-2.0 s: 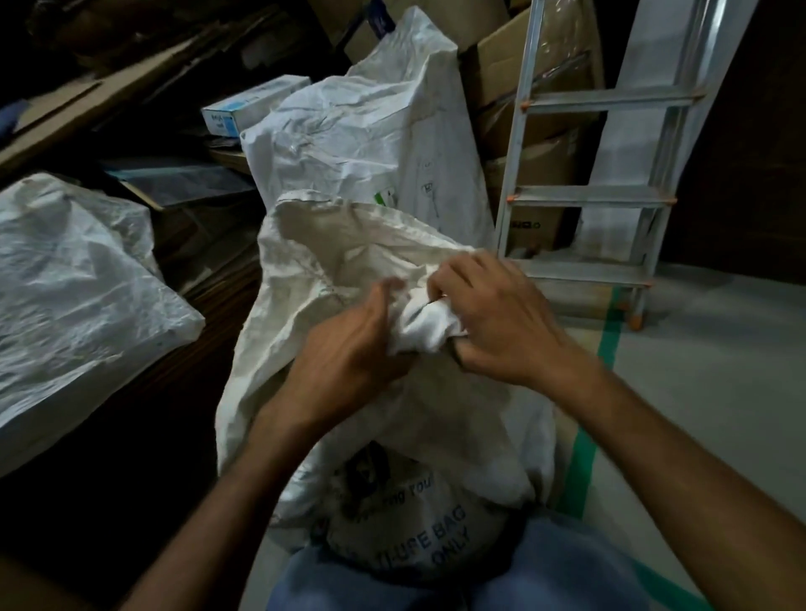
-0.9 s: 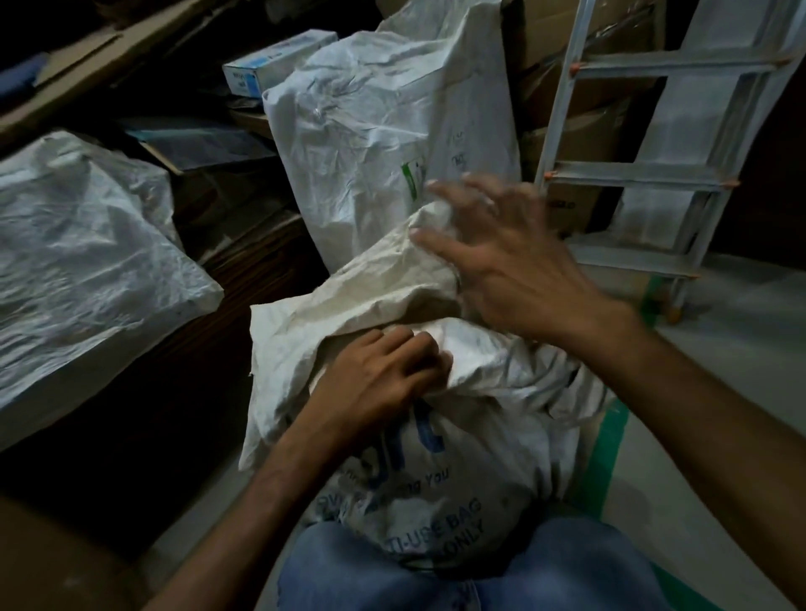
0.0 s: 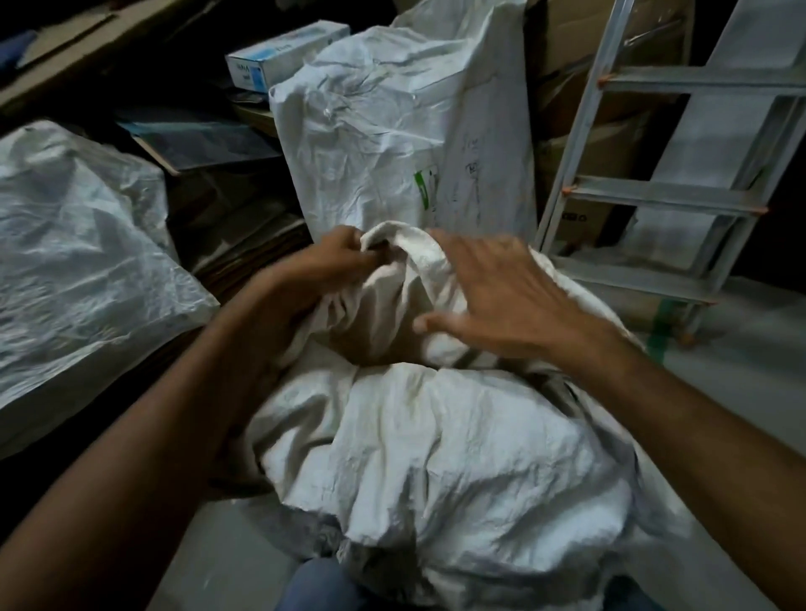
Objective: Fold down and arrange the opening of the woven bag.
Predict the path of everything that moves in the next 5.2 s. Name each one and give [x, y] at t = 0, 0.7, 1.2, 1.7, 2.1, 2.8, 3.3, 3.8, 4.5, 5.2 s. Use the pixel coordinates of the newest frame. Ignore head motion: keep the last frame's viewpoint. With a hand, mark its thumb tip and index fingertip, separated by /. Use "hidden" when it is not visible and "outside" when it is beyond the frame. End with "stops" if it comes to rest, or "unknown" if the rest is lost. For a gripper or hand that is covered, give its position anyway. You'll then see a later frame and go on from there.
white woven sack with blue print: [441, 422] [440, 397] [435, 416] [424, 432] [405, 416] [414, 434] [416, 432] [414, 431] [419, 420] [433, 402]
left hand: [403, 257]/[380, 271] [373, 251]/[378, 271] [331, 349]/[283, 285] [326, 338]/[294, 255] [284, 346]/[288, 277] [328, 297]/[330, 311] [337, 334]/[332, 329] [386, 344]/[376, 285] [398, 339]/[397, 270] [408, 298]/[383, 275]
right hand: [424, 303]/[434, 239] [404, 237]/[414, 203] [401, 248]/[409, 280] [359, 330]/[347, 277] [336, 251]/[377, 263] [397, 325]/[367, 283] [383, 348]/[377, 292] [396, 303]/[402, 302] [430, 297]/[431, 291] [535, 279]/[539, 272]

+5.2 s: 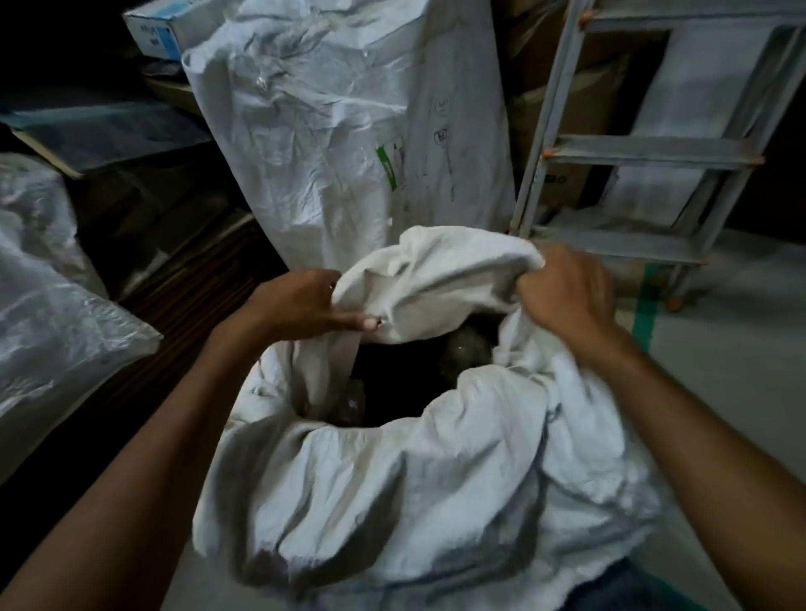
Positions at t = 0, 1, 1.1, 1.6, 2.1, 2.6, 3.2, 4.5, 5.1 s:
white woven sack with blue print: [422, 435] [451, 400] [468, 409] [500, 422] [469, 403] [468, 441] [477, 499] [470, 535] [464, 549]
left hand: [379, 316]/[347, 287] [490, 265]/[475, 250] [504, 285]/[518, 237] [557, 304]/[546, 288] [502, 263]/[484, 252] [576, 474]/[540, 394] [587, 588]/[555, 491] [445, 468]/[449, 433] outside/[461, 520]
right hand: [526, 277]/[529, 266] [548, 339]/[557, 266] [569, 324]/[571, 267] [599, 333]/[617, 281] [578, 342]/[592, 315] [602, 353]/[612, 347] [598, 460]/[612, 457] [527, 437]/[519, 414] [494, 506]/[494, 487]

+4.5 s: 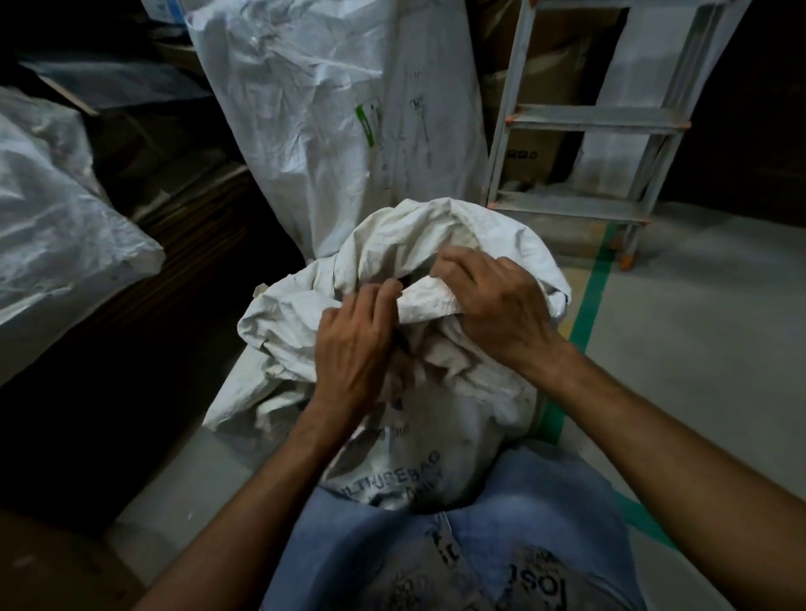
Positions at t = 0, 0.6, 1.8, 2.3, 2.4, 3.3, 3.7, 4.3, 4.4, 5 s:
white woven sack with blue print: [403, 359] [397, 365] [395, 370] [398, 365] [396, 370] [380, 371] [397, 367] [406, 336] [407, 332] [404, 365]
left hand: [388, 318]/[389, 283] [399, 399]/[395, 345] [358, 413]/[374, 381] [385, 379]/[399, 328] [382, 413]/[394, 349] [325, 412]/[336, 367] [320, 437]/[372, 355] [372, 303]/[392, 271] [385, 296]/[407, 258] [337, 371]/[333, 359]
right hand: [446, 285]/[439, 264] [423, 341]/[422, 325] [442, 428]/[435, 396] [439, 375]/[445, 358] [444, 380]/[441, 372] [409, 398]/[399, 392] [438, 383]/[418, 388] [500, 287]/[486, 275] [502, 268]/[486, 257] [472, 398]/[455, 390]

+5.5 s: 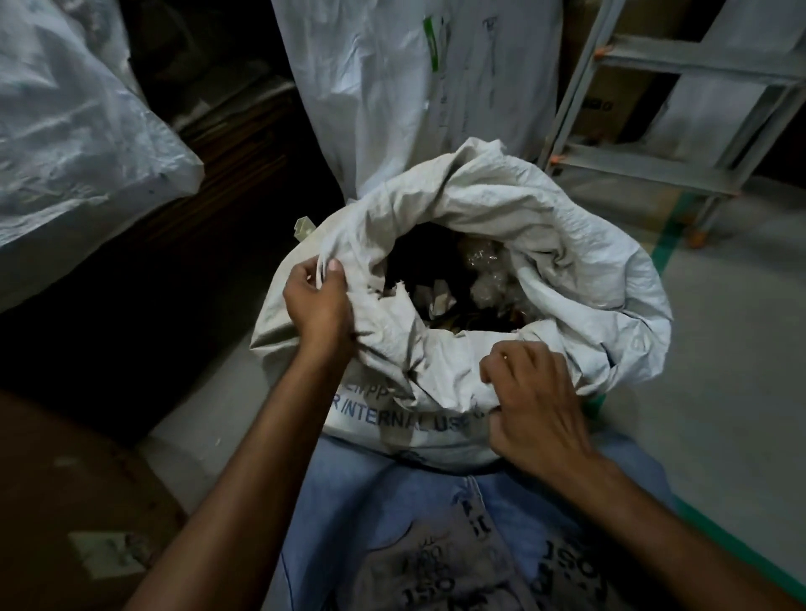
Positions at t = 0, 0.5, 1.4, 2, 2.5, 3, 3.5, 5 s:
white woven sack with blue print: [460, 309] [459, 310] [454, 316] [454, 324] [449, 329] [459, 315] [452, 305] [460, 279]
left hand: [331, 259]/[324, 257] [396, 280]/[378, 238] [333, 231]/[345, 222] [395, 293]/[408, 239] [407, 286]/[387, 290] [364, 219]/[350, 226] [348, 177]/[354, 215] [455, 155]/[441, 159]
right hand: [508, 413]/[491, 377] [482, 314]/[462, 297] [457, 293]/[422, 255] [463, 321]/[438, 282] [453, 296]/[444, 298] [438, 392]/[420, 360] [417, 253]/[394, 171] [469, 209]/[522, 150]

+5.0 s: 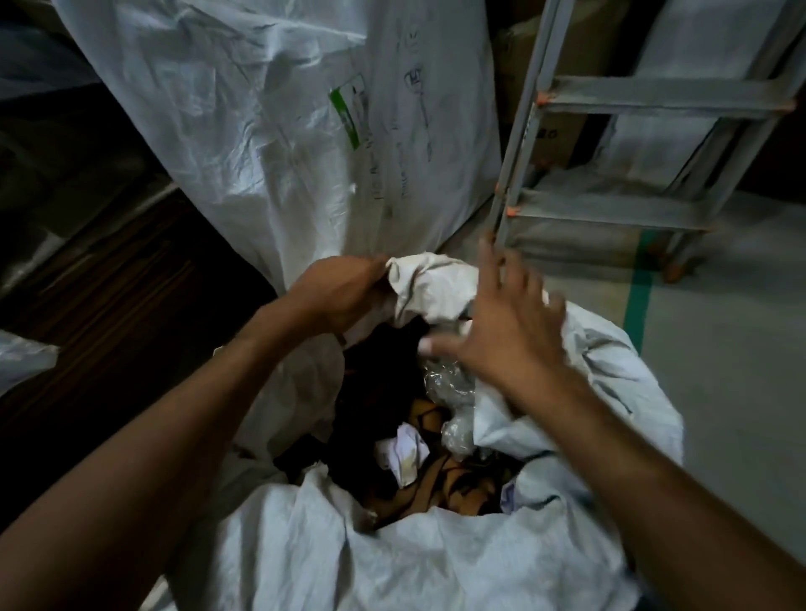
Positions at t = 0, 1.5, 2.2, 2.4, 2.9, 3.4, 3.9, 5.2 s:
white woven sack with blue print: [428, 460] [478, 446] [454, 439] [460, 439] [448, 441] [425, 472] [432, 530] [435, 602]
left hand: [393, 287]/[378, 280] [499, 354]/[544, 266] [548, 307]/[536, 257] [536, 349]/[566, 287] [547, 308]/[527, 307] [651, 510]/[567, 428] [529, 609]/[554, 582] outside
right hand: [425, 354]/[479, 264] [601, 360]/[610, 356] [586, 358]/[589, 336] [595, 386]/[579, 364] [549, 410]/[633, 373] [586, 433]/[574, 435] [627, 550]/[545, 491] outside

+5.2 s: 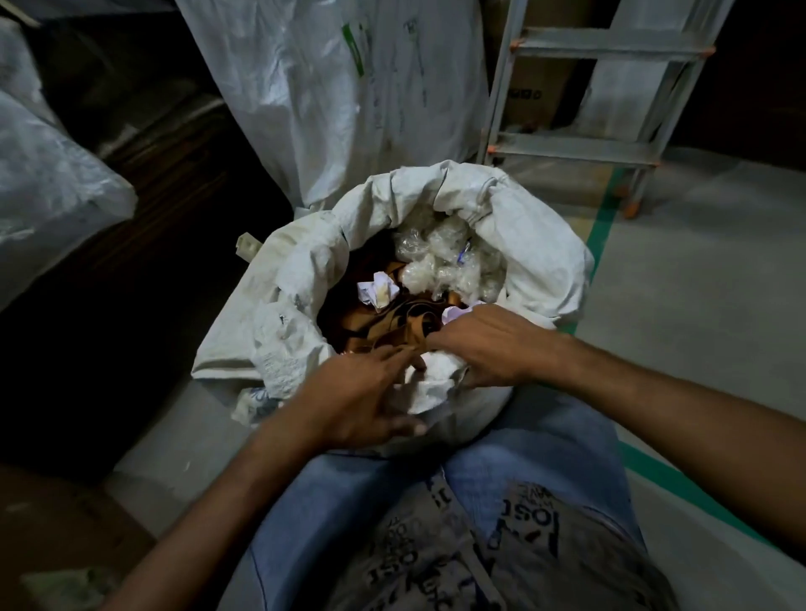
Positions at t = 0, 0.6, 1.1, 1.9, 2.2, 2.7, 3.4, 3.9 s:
white woven sack with blue print: [397, 315] [403, 298] [405, 310] [398, 302] [394, 305] [396, 300] [394, 289] [391, 281]
left hand: [426, 408]/[421, 364] [358, 354]/[384, 313] [358, 324]/[322, 283] [234, 290]/[261, 282] [235, 279]/[250, 285] [263, 257]/[261, 256] [309, 220]/[291, 203] [314, 195]/[296, 181]
right hand: [460, 372]/[436, 349] [476, 316]/[435, 294] [450, 383]/[435, 359] [344, 274]/[287, 218] [304, 252]/[276, 230] [287, 235]/[280, 211] [321, 204]/[321, 186] [345, 175]/[370, 176]

